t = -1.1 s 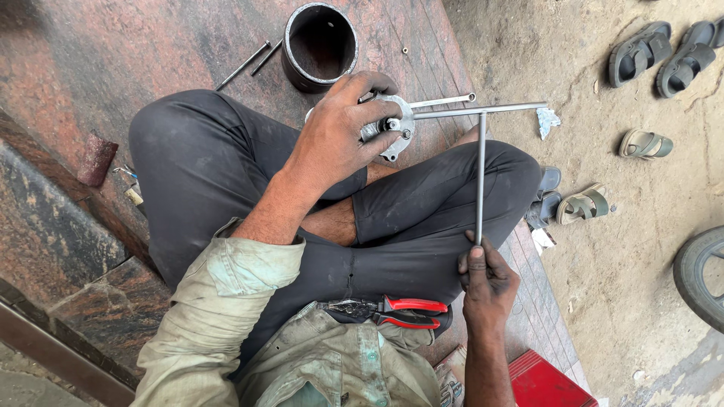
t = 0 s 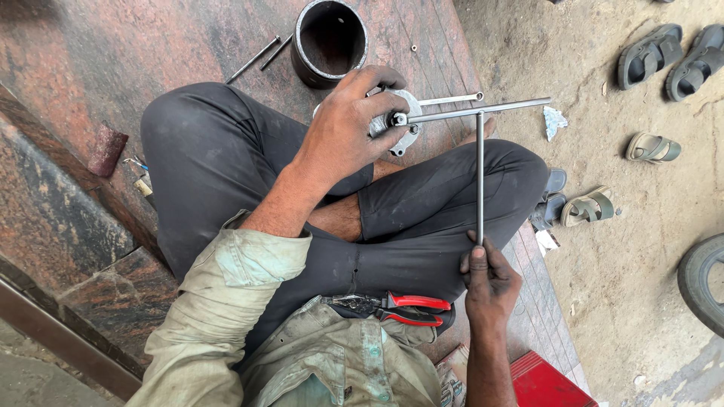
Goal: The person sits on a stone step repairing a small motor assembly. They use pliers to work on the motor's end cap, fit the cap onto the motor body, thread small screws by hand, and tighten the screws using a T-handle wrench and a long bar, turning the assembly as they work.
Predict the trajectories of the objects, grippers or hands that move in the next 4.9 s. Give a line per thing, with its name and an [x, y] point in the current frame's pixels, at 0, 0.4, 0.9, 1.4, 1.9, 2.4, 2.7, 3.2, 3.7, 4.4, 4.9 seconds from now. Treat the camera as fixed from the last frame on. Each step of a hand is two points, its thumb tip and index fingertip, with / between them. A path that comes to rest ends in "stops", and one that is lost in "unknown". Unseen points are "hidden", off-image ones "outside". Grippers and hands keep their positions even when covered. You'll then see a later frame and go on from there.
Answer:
motor assembly with silver end cap: [388, 121] [386, 120] [387, 128] [389, 119] [386, 120] [403, 98] [426, 105] [407, 40] outside [360, 20] [375, 81]
T-handle wrench: [480, 158] [484, 153] [488, 107] [425, 92] [428, 82] stops
left hand: [404, 132]/[402, 113] [405, 133]/[401, 112] [387, 164]/[405, 80] [383, 158]/[396, 73] [377, 160]/[392, 79] [388, 138]/[392, 46] [400, 130]/[409, 59] [371, 55]/outside [334, 22]/outside [347, 54]/[306, 24] [426, 173]/[359, 123]
right hand: [477, 248]/[474, 233] [478, 243]/[476, 230] [523, 139]/[521, 141] [477, 134]/[465, 121] [367, 161]/[353, 97] [388, 153]/[378, 103] [415, 137]/[412, 95] [389, 111]/[384, 43] [357, 67]/outside [358, 83]/[345, 37] [351, 52]/[334, 23]

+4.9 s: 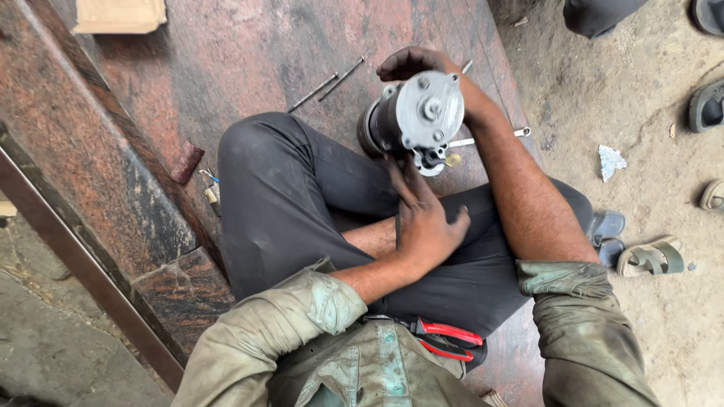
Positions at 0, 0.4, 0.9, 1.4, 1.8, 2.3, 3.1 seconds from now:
long thin bolt: [342, 78] [342, 78] [342, 78] [342, 78] [324, 70] [353, 63] [418, 48]
left hand: [464, 206]/[402, 155] [483, 216]/[423, 153] [344, 110]/[341, 99] [333, 88]/[323, 66] [345, 57]/[334, 46] [288, 26]/[278, 23] [419, 68]/[431, 48]
right hand: [400, 91]/[386, 65] [411, 79]/[410, 51] [449, 83]/[444, 79] [423, 74]/[422, 63] [440, 42]/[441, 34] [428, 67]/[431, 54] [443, 55]/[449, 23]

